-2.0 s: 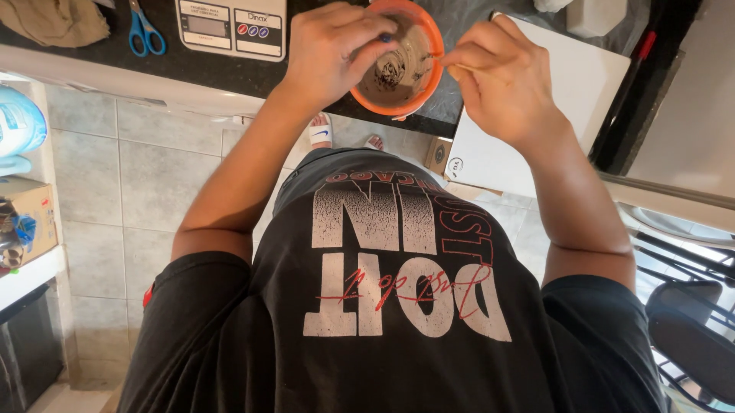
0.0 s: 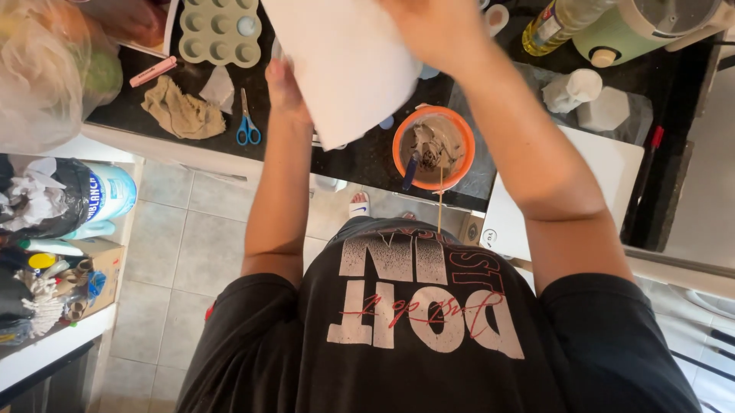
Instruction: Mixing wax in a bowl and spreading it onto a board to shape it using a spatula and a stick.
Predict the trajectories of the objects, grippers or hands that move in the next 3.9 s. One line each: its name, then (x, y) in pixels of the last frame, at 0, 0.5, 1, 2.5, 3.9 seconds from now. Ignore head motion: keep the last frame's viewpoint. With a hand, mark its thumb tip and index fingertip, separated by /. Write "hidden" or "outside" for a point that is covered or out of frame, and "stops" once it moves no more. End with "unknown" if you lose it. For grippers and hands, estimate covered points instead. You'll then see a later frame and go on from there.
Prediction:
thin wooden stick: (441, 197) (441, 197) (441, 197) (429, 207) (466, 160)
stack of white paper: (339, 75) (326, 65) hidden hidden hidden
white paper sheet: (356, 57) (490, 74) (630, 172) (477, 136) (477, 136)
left hand: (281, 64)/(323, 21) (330, 38)/(305, 4) (337, 20)/outside (363, 157)/(361, 166) (274, 78)/(262, 86)

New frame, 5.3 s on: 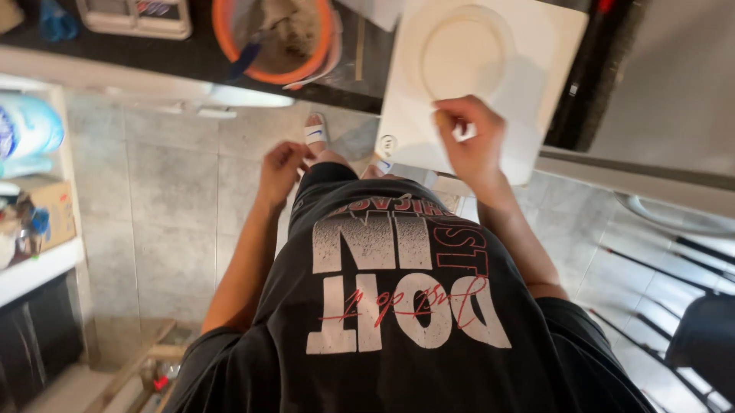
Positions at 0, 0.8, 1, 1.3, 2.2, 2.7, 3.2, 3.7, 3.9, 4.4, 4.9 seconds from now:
blue-handled spoon: (255, 44) outside (278, 1) (278, 43) (321, 52) (276, 20) (276, 26) (268, 54) (274, 51) (274, 27) (303, 53)
left hand: (303, 144)/(307, 150) (229, 51)/(235, 60) (229, 50)/(234, 60) (231, 52)/(234, 61) (231, 47)/(236, 58) (229, 48)/(234, 59) (228, 48)/(234, 60) (230, 48)/(234, 59) (229, 47)/(234, 60) (230, 48)/(234, 60) (235, 51)/(237, 62)
right hand: (440, 111)/(438, 101) outside (278, 15)/(278, 8) (281, 40)/(283, 37) (354, 71)/(344, 63) (277, 31)/(274, 18) (276, 34)/(272, 24) (268, 63)/(267, 53) (278, 53)/(271, 42) (274, 33)/(274, 23) (335, 56)/(322, 56)

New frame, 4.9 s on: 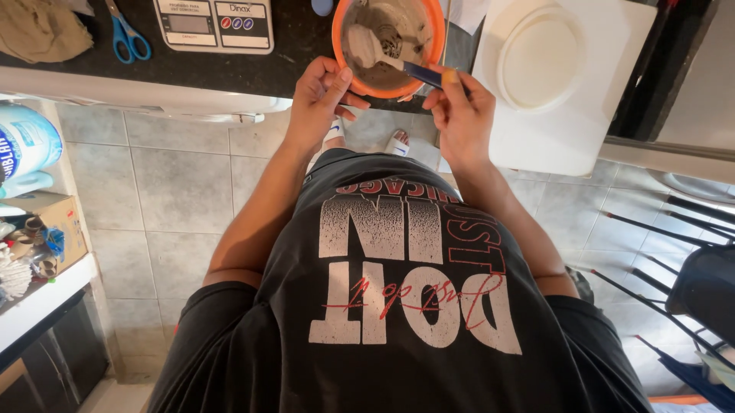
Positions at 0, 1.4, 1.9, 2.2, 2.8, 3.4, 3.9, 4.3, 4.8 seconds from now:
orange plastic bucket: (388, 41) (383, 64) (383, 41) (381, 37) (383, 37) (384, 57) (384, 57) (384, 57) (380, 46)
blue-handled spoon: (402, 65) (579, 82) (549, 62) (409, 22) (391, 71) (473, 72) (582, 82) (619, 81) (487, 49)
left hand: (348, 72)/(343, 81) (367, 126)/(379, 138) (346, 75)/(319, 43) (349, 78)/(325, 39) (351, 78)/(326, 39) (333, 96)/(328, 79) (373, 131)/(370, 123) (368, 134)/(367, 126) (353, 78)/(322, 40)
right hand: (450, 70)/(431, 70) (596, 115)/(598, 100) (602, 85)/(585, 69) (427, 37)/(421, 25) (433, 72)/(419, 70) (518, 97)/(501, 85) (586, 122)/(591, 109) (639, 123)/(631, 107) (547, 75)/(536, 65)

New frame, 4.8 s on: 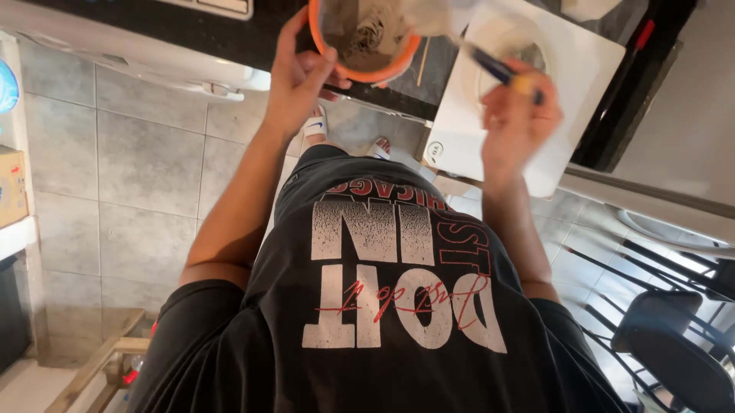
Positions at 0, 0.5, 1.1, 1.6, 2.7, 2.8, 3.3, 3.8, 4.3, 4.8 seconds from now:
orange plastic bucket: (365, 30) (368, 46) (377, 50) (363, 40) (373, 49) (374, 51) (373, 50) (377, 49) (370, 51) (363, 44)
blue-handled spoon: (467, 48) (383, 53) (382, 86) (478, 97) (572, 116) (548, 105) (399, 54) (381, 81) (456, 92) (519, 125)
left hand: (334, 56)/(308, 15) (340, 92)/(312, 38) (361, 101)/(326, 50) (351, 85)/(305, 42) (353, 88)/(311, 43) (351, 91)/(313, 46) (348, 94)/(317, 47) (360, 97)/(324, 49) (360, 88)/(319, 45) (354, 73)/(306, 35)
right hand: (520, 81)/(512, 71) (393, 79)/(391, 67) (423, 104)/(409, 95) (511, 139)/(503, 121) (612, 158)/(593, 139) (587, 144)/(568, 128) (409, 81)/(404, 66) (423, 97)/(407, 88) (498, 123)/(480, 109) (519, 167)/(521, 160)

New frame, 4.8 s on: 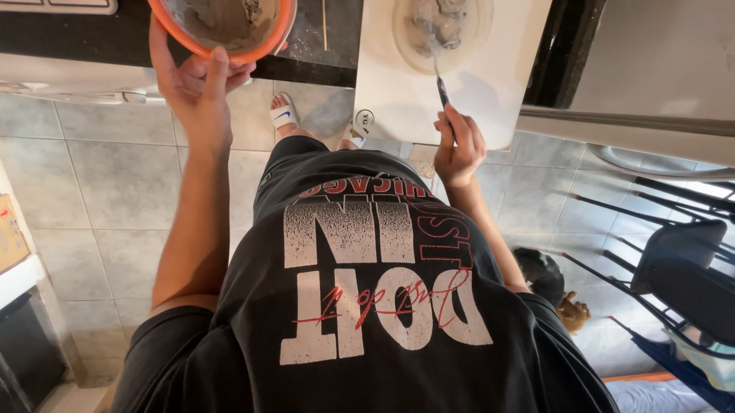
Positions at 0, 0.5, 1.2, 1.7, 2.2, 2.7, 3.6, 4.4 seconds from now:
orange plastic bucket: (220, 14) (250, 19) (276, 24) (282, 28) (250, 22) (224, 5) outside outside
blue-handled spoon: (439, 75) (494, 52) (281, 44) (289, 60) (342, 59) (462, 58) (479, 58) (228, 15)
left hand: (223, 50)/(161, 16) (241, 65)/(174, 22) (236, 77)/(175, 28) (251, 81)/(193, 34) (235, 66)/(170, 24) (218, 48)/(155, 11) (209, 37)/(149, 0) (200, 31)/outside
right hand: (450, 122)/(449, 113) (530, 104)/(519, 79) (293, 77)/(284, 60) (326, 71)/(310, 67) (387, 89)/(370, 71) (470, 108)/(471, 93) (490, 109)/(493, 93) (278, 80)/(275, 27)

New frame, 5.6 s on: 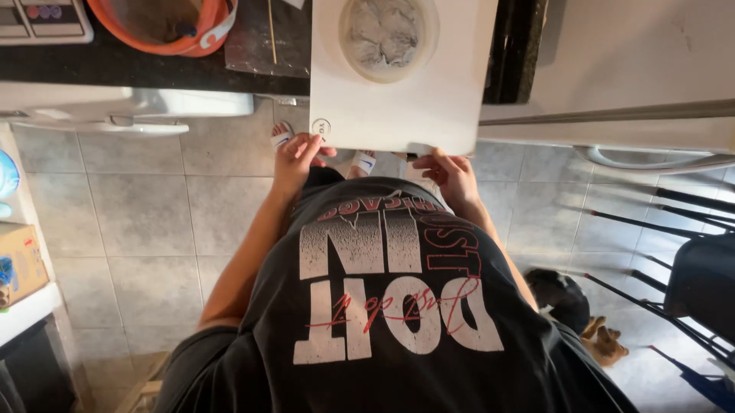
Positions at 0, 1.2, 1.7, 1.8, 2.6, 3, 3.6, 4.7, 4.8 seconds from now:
left hand: (319, 134)/(319, 146) (330, 23)/(341, 24) (320, 23)/(319, 19) (338, 30)/(339, 30) (325, 18)/(326, 26) (337, 19)/(335, 26) stops
right hand: (438, 148)/(425, 156) (429, 39)/(431, 40) (445, 48)/(446, 47) (429, 54)/(431, 50) (438, 51)/(436, 50) (441, 44)/(438, 45) (438, 51)/(435, 47) (438, 42)/(433, 46) (441, 40)/(436, 45)

